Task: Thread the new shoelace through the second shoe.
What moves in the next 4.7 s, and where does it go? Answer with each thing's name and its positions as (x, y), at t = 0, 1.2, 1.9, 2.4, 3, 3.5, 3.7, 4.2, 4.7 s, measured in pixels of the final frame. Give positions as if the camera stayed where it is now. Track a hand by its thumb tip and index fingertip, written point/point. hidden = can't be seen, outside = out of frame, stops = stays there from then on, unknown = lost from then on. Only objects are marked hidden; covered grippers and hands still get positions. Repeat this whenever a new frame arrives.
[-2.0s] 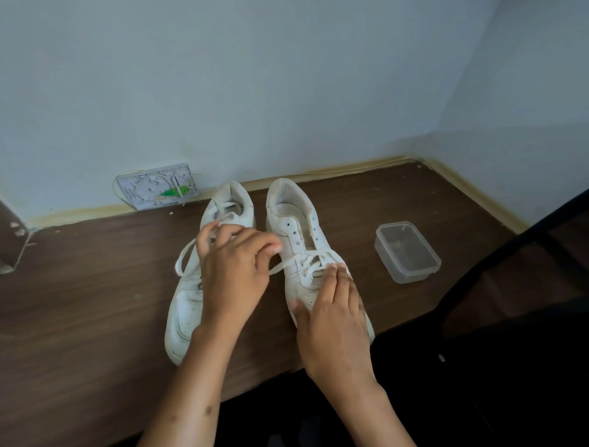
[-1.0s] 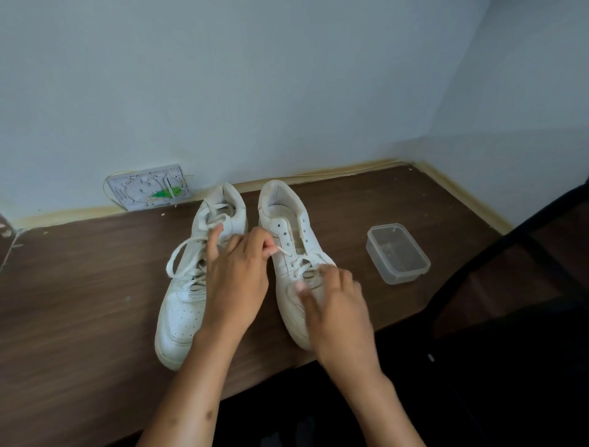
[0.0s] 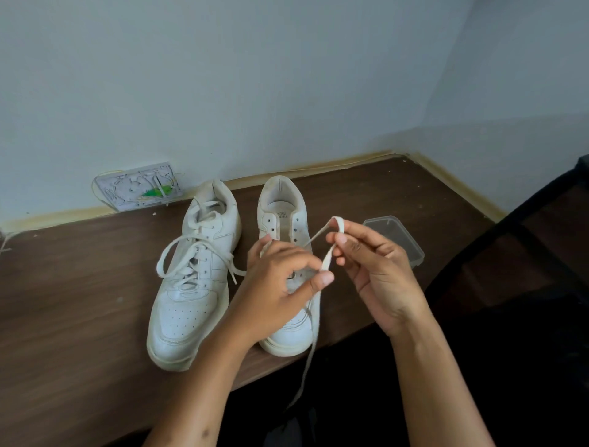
white shoelace: (329, 253) (306, 255) (302, 250) (291, 264) (289, 262) (287, 261) (284, 262) (289, 255) (293, 254)
white sneaker, partly laced: (285, 241) (285, 241) (285, 241) (285, 241) (281, 269) (279, 271) (276, 271) (284, 262) (286, 261)
left hand: (332, 272)/(325, 277) (275, 249)/(282, 250) (260, 242)/(270, 230) (246, 262)/(279, 220) (267, 260)/(279, 230) (269, 259)/(283, 225) (270, 248)/(273, 233) (199, 216)/(193, 209) (237, 224)/(240, 225)
right hand: (339, 241)/(331, 224) (340, 241)/(345, 219) (327, 246)/(331, 226) (312, 249)/(305, 241) (296, 246)/(288, 241) (295, 250)/(282, 242) (291, 246)/(295, 226) (281, 299)/(303, 278) (278, 296)/(307, 257)

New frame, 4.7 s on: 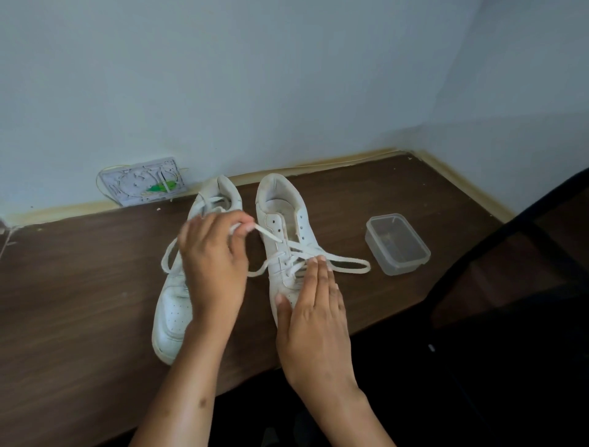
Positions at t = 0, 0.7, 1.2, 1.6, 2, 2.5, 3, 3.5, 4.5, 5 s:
white shoelace: (299, 251) (291, 250) (296, 252) (288, 247) (282, 249) (289, 254) (290, 255) (277, 261) (293, 257) (282, 239)
left hand: (242, 221)/(246, 221) (225, 221)/(233, 220) (272, 237)/(274, 237) (242, 219)/(235, 206) (226, 223)/(227, 221) (276, 265)/(270, 271) (286, 264)/(282, 275) (262, 247)/(256, 257) (280, 230)/(283, 219) (245, 230)/(251, 206)
right hand: (284, 294)/(313, 254) (279, 286)/(322, 248) (278, 286)/(321, 249) (277, 286)/(319, 249) (278, 286)/(318, 249) (287, 270)/(311, 245) (304, 256)/(300, 252) (293, 263)/(289, 278) (319, 234)/(312, 251) (320, 238)/(314, 252)

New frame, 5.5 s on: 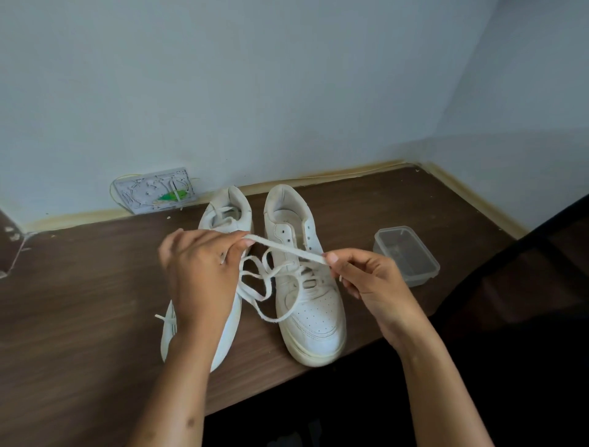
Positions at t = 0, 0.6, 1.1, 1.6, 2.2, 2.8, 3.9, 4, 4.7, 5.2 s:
white shoelace: (287, 253) (306, 273) (302, 272) (302, 273) (303, 272) (305, 270) (301, 265) (304, 257) stops
left hand: (245, 241)/(244, 234) (313, 251)/(309, 235) (296, 252)/(298, 245) (295, 251)/(296, 247) (294, 252)/(300, 245) (290, 262)/(303, 253) (296, 262)/(291, 234) (293, 261)/(291, 235) (275, 252)/(284, 241) (275, 255)/(281, 252)
right hand: (329, 256)/(322, 268) (323, 245)/(320, 239) (309, 248)/(316, 245) (303, 248)/(315, 252) (315, 245)/(309, 259) (312, 255)/(309, 249) (329, 247)/(321, 248) (381, 240)/(372, 235) (395, 236)/(395, 232) (382, 240)/(377, 237)

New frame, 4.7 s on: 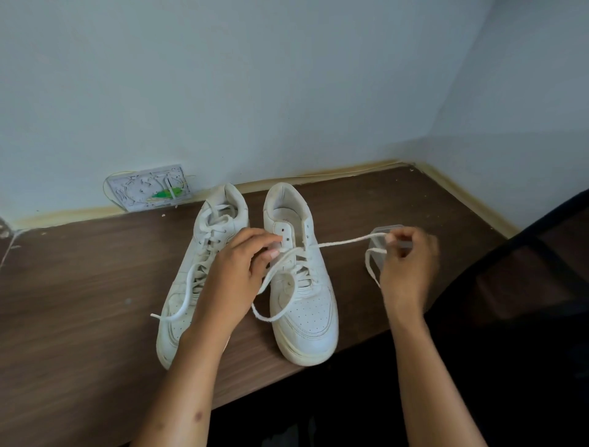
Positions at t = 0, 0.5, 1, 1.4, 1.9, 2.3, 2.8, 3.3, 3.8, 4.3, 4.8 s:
white shoelace: (300, 253) (298, 254) (297, 258) (298, 261) (289, 253) (314, 262) (310, 248) (311, 249) (304, 272) stops
left hand: (272, 250)/(280, 239) (271, 253)/(278, 250) (271, 253)/(278, 249) (280, 252)/(286, 242) (274, 225)/(280, 211) (305, 244)/(306, 224) (287, 245)/(285, 227) (283, 249)/(284, 240) (291, 247)/(293, 239) (297, 246)/(297, 237) (297, 242)/(296, 236)
right hand: (391, 234)/(391, 230) (378, 238)/(373, 235) (339, 243)/(333, 244) (326, 238)/(331, 238) (304, 259)/(282, 260) (321, 249)/(308, 256) (337, 253)/(325, 257) (347, 237)/(344, 246) (324, 240)/(331, 224) (312, 238)/(325, 219) (320, 235)/(329, 217)

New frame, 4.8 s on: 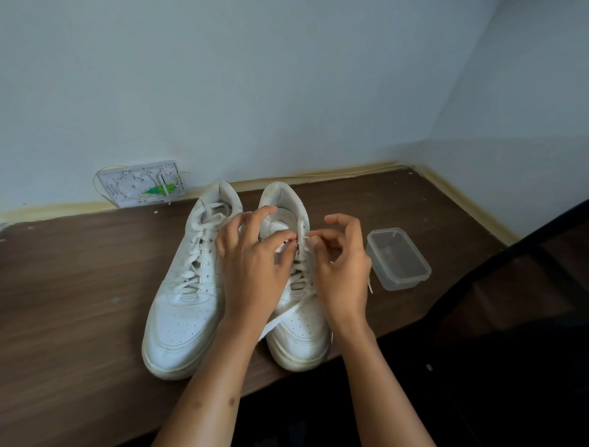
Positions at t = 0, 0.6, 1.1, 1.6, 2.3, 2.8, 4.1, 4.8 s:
white shoelace: (298, 277) (305, 287) (313, 287) (301, 285) (281, 263) (296, 276) (299, 271) (299, 256)
left hand: (292, 243)/(291, 237) (266, 233)/(281, 225) (276, 252)/(283, 230) (279, 242)/(288, 233) (237, 208)/(244, 195) (291, 245)/(295, 232) (298, 243)/(298, 214) (268, 238)/(284, 216)
right hand: (315, 236)/(325, 219) (353, 228)/(347, 217) (365, 225)/(361, 219) (316, 239)/(317, 236) (300, 239)/(305, 235) (308, 240)/(317, 224) (314, 242)/(308, 234) (348, 230)/(357, 217)

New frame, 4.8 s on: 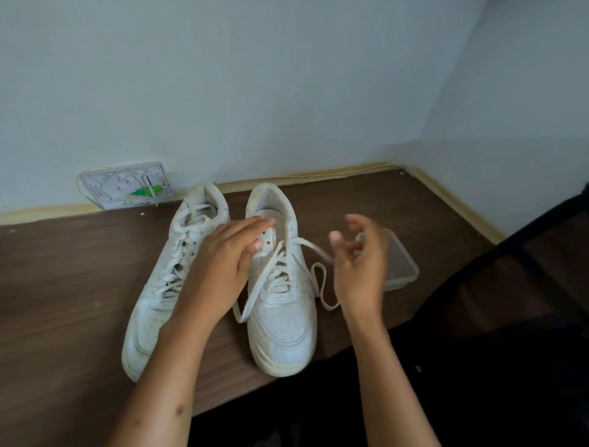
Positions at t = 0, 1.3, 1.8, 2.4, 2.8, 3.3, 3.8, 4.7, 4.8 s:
white shoelace: (285, 258) (285, 255) (300, 244) (290, 253) (301, 258) (302, 275) (295, 253) (294, 245) (292, 249)
left hand: (254, 240)/(270, 218) (311, 339)/(313, 288) (310, 334)/(315, 291) (309, 331)/(313, 298) (291, 299)/(305, 281) (285, 274)/(297, 248) (231, 240)/(228, 219) (241, 238)/(252, 226) (250, 240)/(261, 227)
right hand: (335, 232)/(343, 218) (357, 229)/(363, 217) (386, 230)/(384, 227) (324, 238)/(317, 236) (297, 283)/(305, 288) (304, 272)/(295, 250) (364, 244)/(366, 237) (352, 233)/(358, 218) (324, 234)/(330, 212)

